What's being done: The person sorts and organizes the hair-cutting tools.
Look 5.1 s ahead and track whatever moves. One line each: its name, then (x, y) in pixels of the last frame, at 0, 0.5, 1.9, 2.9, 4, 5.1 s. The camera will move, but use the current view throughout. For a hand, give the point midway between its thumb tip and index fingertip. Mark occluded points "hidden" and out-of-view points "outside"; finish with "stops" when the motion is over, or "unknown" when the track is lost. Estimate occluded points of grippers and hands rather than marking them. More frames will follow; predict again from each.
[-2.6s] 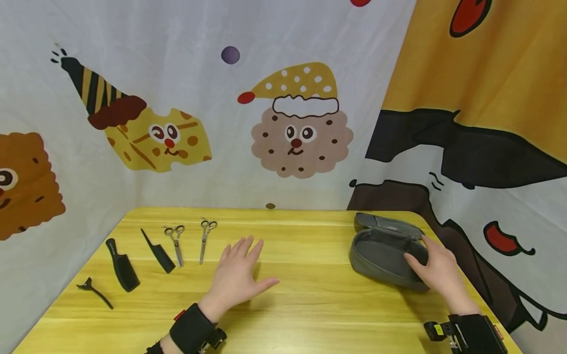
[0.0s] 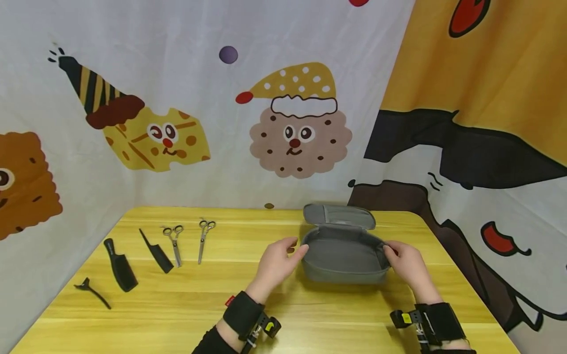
gray zippered case: (344, 248) (321, 247) (284, 266) stops
left hand: (305, 244) (285, 243) (249, 263) (250, 265) (218, 241) (204, 246)
right hand: (386, 248) (361, 245) (323, 267) (324, 274) stops

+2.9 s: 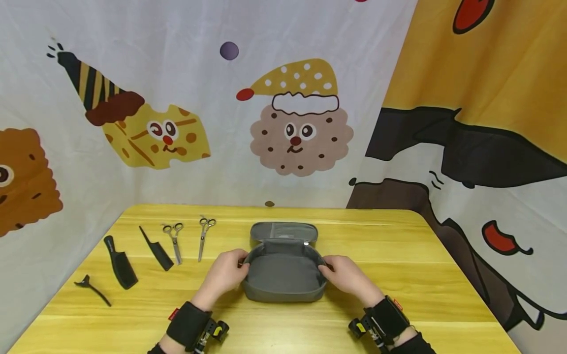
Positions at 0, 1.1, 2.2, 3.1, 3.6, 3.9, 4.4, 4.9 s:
silver hair-cutting scissors: (203, 236) (203, 236) (203, 236) (210, 233) (206, 236) (209, 236) (219, 227) (242, 215)
left hand: (251, 263) (218, 239) (205, 244) (204, 243) (205, 244) (206, 244) (222, 224) (244, 220)
right hand: (325, 272) (325, 272) (325, 271) (324, 271) (324, 271) (324, 271) (319, 261) (304, 245)

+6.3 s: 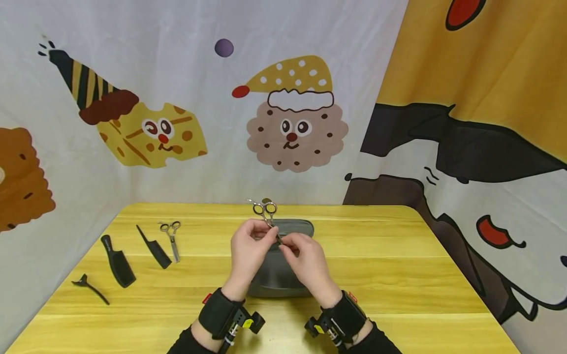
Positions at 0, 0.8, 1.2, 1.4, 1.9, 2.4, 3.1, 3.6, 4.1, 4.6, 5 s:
silver hair-cutting scissors: (271, 225) (282, 233) (284, 237) (283, 240) (283, 248) (283, 252) (278, 248) (266, 244) (252, 248) (242, 254) (240, 257)
left hand: (275, 230) (262, 220) (259, 215) (263, 220) (269, 235) (268, 244) (262, 245) (246, 241) (231, 245) (221, 252) (219, 256)
right hand: (281, 247) (291, 252) (300, 255) (300, 256) (300, 259) (301, 260) (298, 253) (315, 235) (321, 228) stops

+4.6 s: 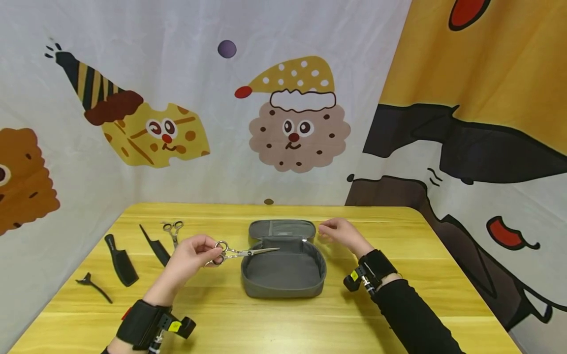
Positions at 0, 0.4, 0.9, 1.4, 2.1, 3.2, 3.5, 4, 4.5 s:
silver hair-cutting scissors: (243, 254) (241, 257) (242, 260) (239, 253) (233, 228) (241, 218) (243, 216) (242, 214) (253, 212)
left hand: (222, 252) (220, 256) (221, 259) (218, 255) (212, 230) (224, 217) (224, 216) (225, 214) (235, 214)

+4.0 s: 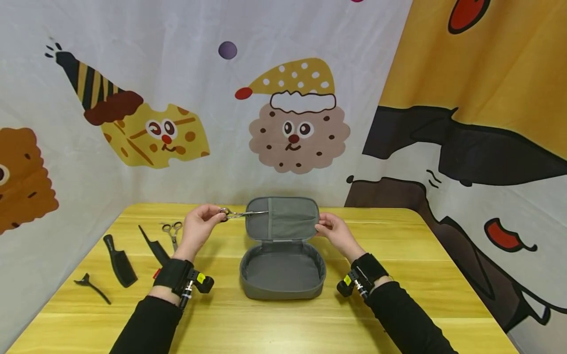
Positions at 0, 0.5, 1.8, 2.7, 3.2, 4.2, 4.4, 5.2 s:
silver hair-cutting scissors: (242, 214) (252, 213) (272, 213) (284, 214) (285, 219) (281, 229) stops
left hand: (225, 215) (235, 215) (252, 214) (260, 208) (263, 209) (249, 213) (245, 214) (248, 225)

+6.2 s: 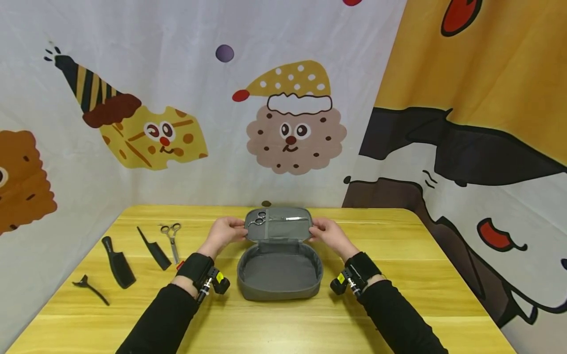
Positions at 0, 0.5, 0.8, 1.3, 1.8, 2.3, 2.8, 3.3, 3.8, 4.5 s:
left hand: (247, 229) (247, 232) (247, 233) (248, 233) (246, 233) (244, 235) (233, 236) (217, 235) (197, 236) (180, 239)
right hand: (310, 227) (310, 231) (312, 233) (311, 235) (310, 236) (311, 243) (311, 259) stops

